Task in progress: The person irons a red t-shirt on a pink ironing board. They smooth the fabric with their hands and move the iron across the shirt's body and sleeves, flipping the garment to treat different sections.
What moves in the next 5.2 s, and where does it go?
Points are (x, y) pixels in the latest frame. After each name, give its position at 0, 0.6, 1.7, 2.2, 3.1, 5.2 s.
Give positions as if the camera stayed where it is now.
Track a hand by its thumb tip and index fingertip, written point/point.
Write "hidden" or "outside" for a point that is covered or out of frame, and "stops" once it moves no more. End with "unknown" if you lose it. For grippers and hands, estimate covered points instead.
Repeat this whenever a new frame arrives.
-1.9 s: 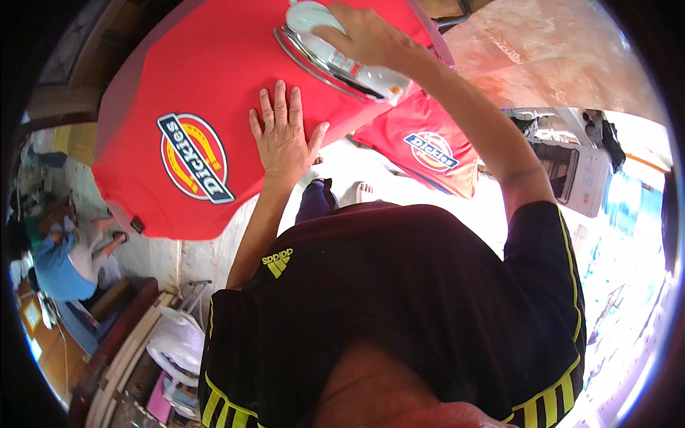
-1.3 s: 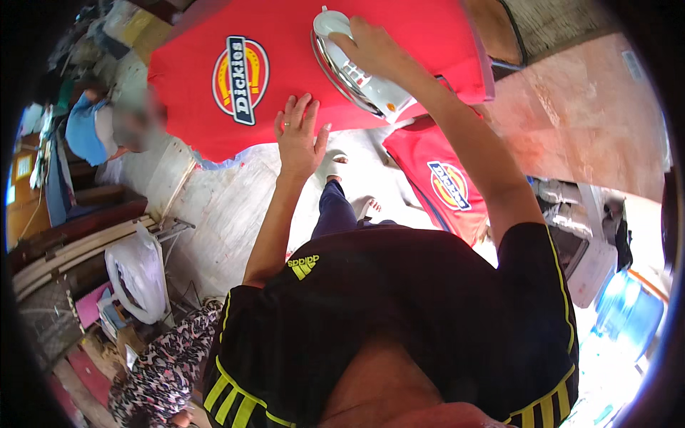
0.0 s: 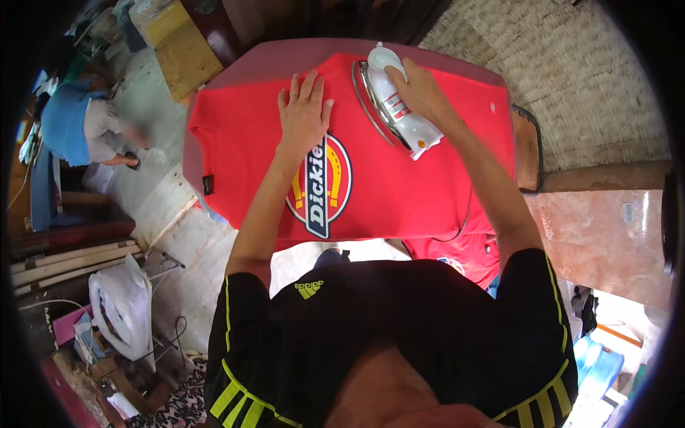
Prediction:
white electric iron: (397, 104) (387, 81) (464, 111) (444, 196) (529, 158) (536, 161)
left hand: (330, 100)/(320, 78) (335, 89)/(322, 66) (421, 141)/(408, 107) (403, 136)/(393, 109) (376, 248)/(360, 231) unknown
right hand: (384, 68)/(397, 71) (380, 52)/(389, 53) (457, 65)/(462, 70) (450, 191)/(462, 184) (539, 133)/(540, 137) unknown

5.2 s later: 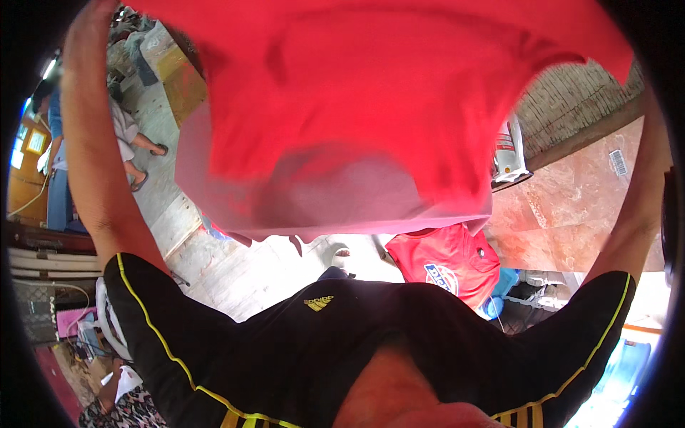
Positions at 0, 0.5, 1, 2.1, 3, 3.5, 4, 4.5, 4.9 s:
red sleeveless Dickies shirt: hidden (376, 135) (367, 215) (361, 172) (348, 156) (341, 158) (359, 158) stops

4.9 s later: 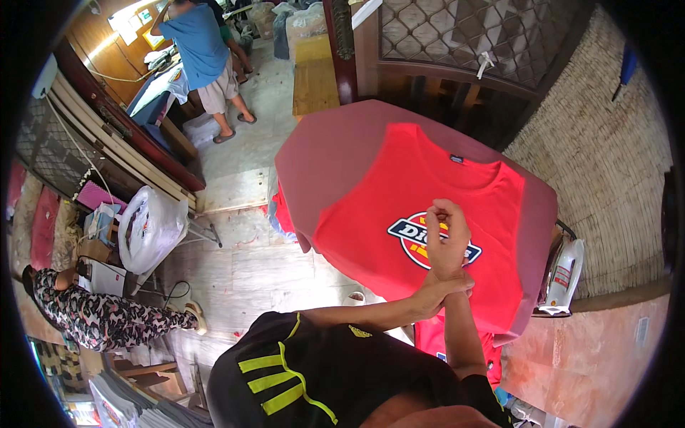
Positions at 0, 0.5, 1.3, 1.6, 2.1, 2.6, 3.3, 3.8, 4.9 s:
red sleeveless Dickies shirt: (426, 219) (426, 219) (426, 219) (426, 219) (426, 219) (436, 235) (424, 238) (425, 243) (426, 251)
left hand: (469, 283)/(468, 263) (493, 249)/(505, 239) (506, 246)/(504, 253) (504, 222)/(510, 197) (506, 199)/(513, 181) (462, 158)/(469, 140) (400, 126)/(397, 123) (325, 224)/(322, 215) (296, 234)/(293, 234)
right hand: (433, 214)/(437, 201) (443, 305)/(480, 262) (479, 285)/(487, 276) (490, 271)/(502, 254) (503, 236)/(511, 220) (507, 192)/(509, 178) (390, 150)/(396, 135) (394, 148)/(400, 129) (389, 147)/(396, 128)

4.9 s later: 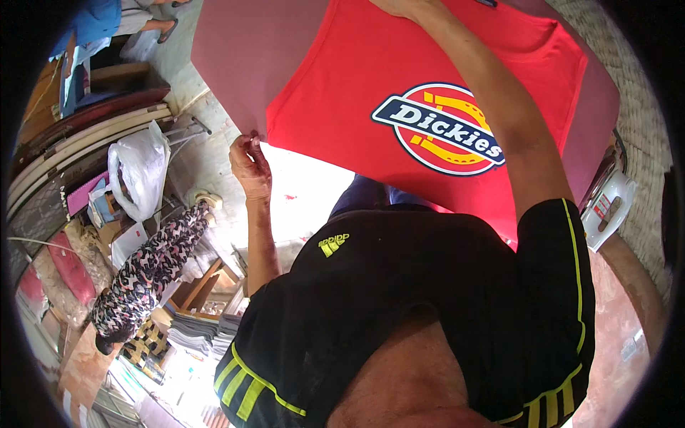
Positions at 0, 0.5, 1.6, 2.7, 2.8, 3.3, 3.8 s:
white electric iron: (607, 209) (607, 209) (607, 209) (607, 209) (601, 201) (600, 228) (547, 201)
red sleeveless Dickies shirt: (439, 107) (439, 104) (442, 85) (452, 105) stops
left hand: (255, 135)/(252, 135) (275, 144)/(273, 146) (288, 125)/(281, 116) (571, 99)/(581, 57) (569, 94)/(580, 53) (567, 86)/(571, 43) (567, 72)/(574, 40)
right hand: outside outside (267, 108)/(272, 103) (614, 204)/(628, 210) (611, 207)/(617, 210) (615, 217)/(607, 221) (559, 191)/(566, 193)

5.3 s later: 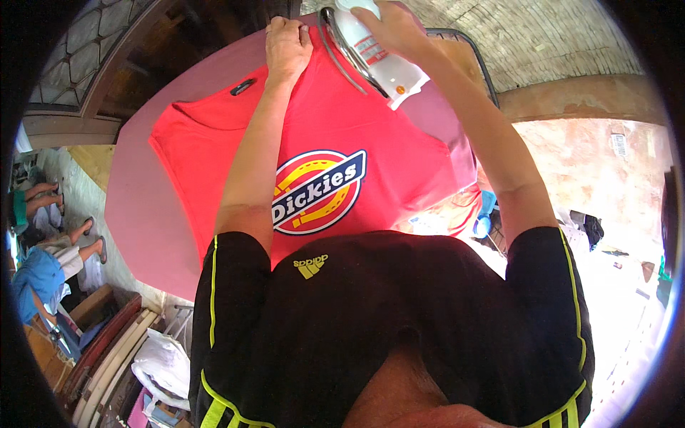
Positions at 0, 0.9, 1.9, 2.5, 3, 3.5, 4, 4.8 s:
white electric iron: (370, 51) (363, 57) (362, 59) (287, 118) (266, 131) (227, 134) (200, 107) (198, 123)
red sleeveless Dickies shirt: (310, 166) (310, 166) (310, 166) (310, 166) (310, 166) (295, 174) (272, 188) (272, 188)
left hand: (306, 26)/(303, 24) (296, 26)/(293, 26) (218, 111)/(189, 98) (207, 108)/(188, 92) (196, 113)/(184, 92) (173, 107)/(168, 105) (159, 123)/(156, 123) (158, 126)/(155, 126)
right hand: (358, 12)/(377, 18) (343, 17)/(360, 21) (338, 34)/(340, 22) (274, 116)/(276, 90) (255, 132)/(257, 103) (205, 130)/(221, 105) (157, 88)/(181, 73) (155, 103)/(177, 85)

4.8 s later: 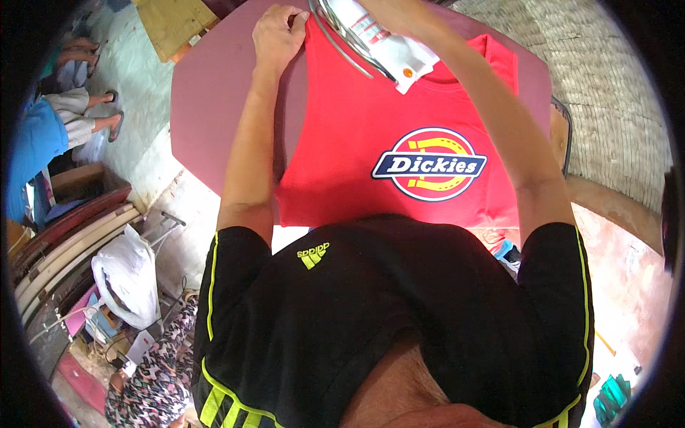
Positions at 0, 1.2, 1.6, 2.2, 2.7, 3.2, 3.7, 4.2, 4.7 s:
white electric iron: (375, 39) (370, 44) (359, 82) (309, 162) (285, 203) (291, 174) (492, 251) (363, 251) (339, 225)
red sleeveless Dickies shirt: (407, 141) (406, 150) (395, 164) (380, 192) (394, 168) (401, 158) (411, 144) stops
left hand: (307, 13)/(299, 12) (291, 155)/(276, 162) (284, 176)/(274, 178) (279, 207)/(259, 215) (289, 214)/(293, 208) (282, 218)/(278, 212) (286, 193)/(273, 182) (282, 180)/(271, 175) (288, 185)/(278, 179)
right hand: outside (324, 15)/(338, 7) (375, 70)/(366, 49) (322, 160)/(308, 133) (294, 201)/(279, 177) (272, 179)/(273, 142) (506, 238)/(505, 224) (362, 247)/(372, 235) (348, 235)/(348, 215)

